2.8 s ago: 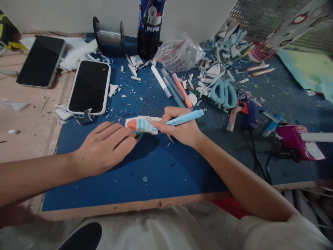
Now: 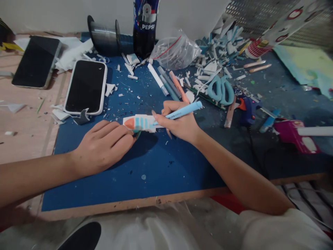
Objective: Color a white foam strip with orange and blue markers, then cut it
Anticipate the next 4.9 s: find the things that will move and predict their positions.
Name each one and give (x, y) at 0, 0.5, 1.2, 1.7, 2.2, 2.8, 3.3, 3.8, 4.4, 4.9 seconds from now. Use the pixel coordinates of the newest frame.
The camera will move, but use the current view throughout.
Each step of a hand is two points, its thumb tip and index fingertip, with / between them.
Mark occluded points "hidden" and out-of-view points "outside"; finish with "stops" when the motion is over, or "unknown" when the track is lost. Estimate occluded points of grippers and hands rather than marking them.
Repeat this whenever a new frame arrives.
white foam strip with orange and blue markings: (142, 123) (141, 123) (141, 123) (141, 123) (142, 123) (142, 123) (142, 123) (144, 123) (145, 123) (146, 132)
light blue marker: (180, 113) (180, 112) (178, 113) (179, 112) (180, 111) (182, 111) (180, 115) (190, 111) (204, 99) (198, 110)
left hand: (132, 139)/(123, 147) (131, 139)/(122, 147) (132, 139)/(123, 147) (132, 139)/(123, 147) (132, 139)/(123, 147) (132, 139)/(123, 147) (132, 139)/(123, 146) (132, 139)/(123, 146) (132, 138)/(125, 143) (138, 143)/(129, 130)
right hand: (153, 115)/(173, 122) (153, 115)/(173, 121) (153, 114)/(171, 121) (154, 112)/(172, 121) (156, 112)/(175, 121) (157, 110)/(175, 121) (155, 115)/(175, 122) (162, 108)/(182, 120) (182, 91)/(192, 107) (184, 100)/(175, 108)

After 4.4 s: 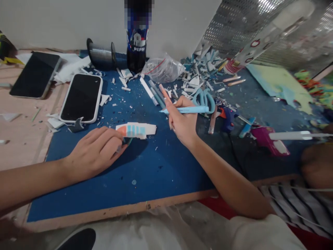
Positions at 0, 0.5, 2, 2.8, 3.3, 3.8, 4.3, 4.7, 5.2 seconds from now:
white foam strip with orange and blue markings: (136, 130) (137, 138) (140, 143) (139, 140) stops
light blue marker: (185, 110) (180, 118) (179, 113) (161, 122) (161, 123) (160, 124) (164, 120) stops
left hand: (123, 144)/(117, 148) (130, 148)/(121, 136) (127, 159)/(121, 153) (131, 160)/(123, 150) stops
right hand: (167, 102)/(177, 115) (167, 111)/(162, 117) (169, 102)/(164, 112) (139, 118)/(155, 130) (140, 120)/(155, 130) (140, 122)/(156, 131) (142, 115)/(159, 126) (140, 118)/(154, 129) (140, 119)/(153, 128)

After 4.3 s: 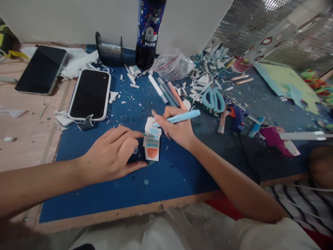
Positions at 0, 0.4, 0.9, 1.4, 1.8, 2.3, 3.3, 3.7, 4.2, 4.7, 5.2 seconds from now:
light blue marker: (178, 119) (176, 120) (176, 119) (176, 120) (177, 120) (179, 120) (184, 117) (178, 118) (174, 112) (173, 111) (183, 101)
right hand: (155, 113)/(173, 126) (153, 117)/(167, 128) (153, 117)/(166, 127) (154, 118)/(168, 127) (155, 117)/(170, 128) (157, 117)/(173, 127) (159, 113)/(176, 125) (154, 116)/(168, 125) (151, 110)/(170, 121) (150, 112)/(167, 121) (166, 93)/(177, 108)

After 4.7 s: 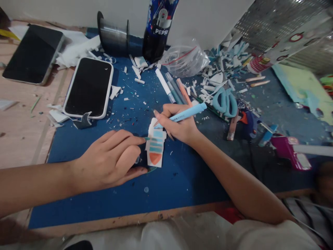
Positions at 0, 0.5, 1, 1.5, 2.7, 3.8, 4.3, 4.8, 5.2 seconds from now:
white foam strip with orange and blue markings: (156, 143) (157, 142) (159, 136) (154, 136) (144, 142) stops
light blue marker: (183, 115) (195, 104) (202, 104) (199, 109) (195, 130) (188, 133) (189, 134) (193, 131) (194, 128)
left hand: (142, 168)/(134, 157) (142, 165)/(135, 156) (141, 159)/(139, 153) (147, 152)/(142, 137) (139, 147)/(126, 135) (138, 145)/(124, 134) stops
right hand: (156, 114)/(175, 126) (177, 93)/(187, 112) (188, 97)/(183, 97) (190, 102)/(180, 102) (170, 128)/(184, 137) (163, 132)/(178, 140) (164, 132)/(181, 142) (166, 129)/(185, 140) (168, 126)/(189, 138)

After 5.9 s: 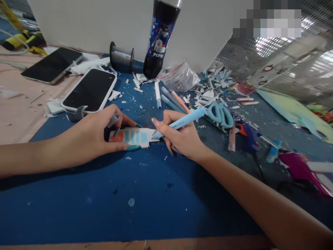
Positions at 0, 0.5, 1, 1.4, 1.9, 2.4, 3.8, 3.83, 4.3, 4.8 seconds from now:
light blue marker: (181, 123) (179, 121) (176, 120) (175, 120) (180, 122) (182, 122) (187, 123) (187, 123) (192, 116) (195, 113)
right hand: (154, 123)/(172, 133) (154, 121)/(171, 132) (151, 120)/(166, 129) (149, 123)/(164, 129) (154, 120)/(170, 131) (157, 123)/(178, 131) (161, 122)/(182, 134) (161, 123)/(181, 135) (171, 108)/(188, 124) (175, 103)/(187, 118)

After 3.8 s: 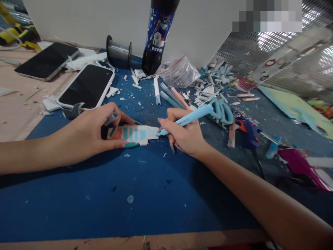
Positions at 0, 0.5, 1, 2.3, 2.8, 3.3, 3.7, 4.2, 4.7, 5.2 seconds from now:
white foam strip with orange and blue markings: (134, 134) (134, 134) (135, 132) (141, 128) stops
light blue marker: (186, 119) (192, 112) (194, 109) (157, 140) (136, 212) (127, 207) (136, 204) (150, 200) (148, 175) (147, 161)
left hand: (127, 137)/(112, 127) (128, 137)/(112, 127) (127, 137)/(114, 124) (119, 137)/(134, 130) (100, 212)/(133, 221) (109, 204)/(128, 199) (109, 204)/(152, 191) (105, 186)/(139, 165) (120, 163)/(150, 133) (123, 143)/(145, 123)
right hand: (160, 120)/(181, 131) (170, 104)/(188, 120) (174, 99)/(187, 114) (172, 129)/(164, 131) (134, 247)/(146, 198) (147, 211)/(166, 208) (136, 221)/(144, 201) (153, 225)/(145, 204) (150, 171)/(153, 180) (150, 155)/(160, 168)

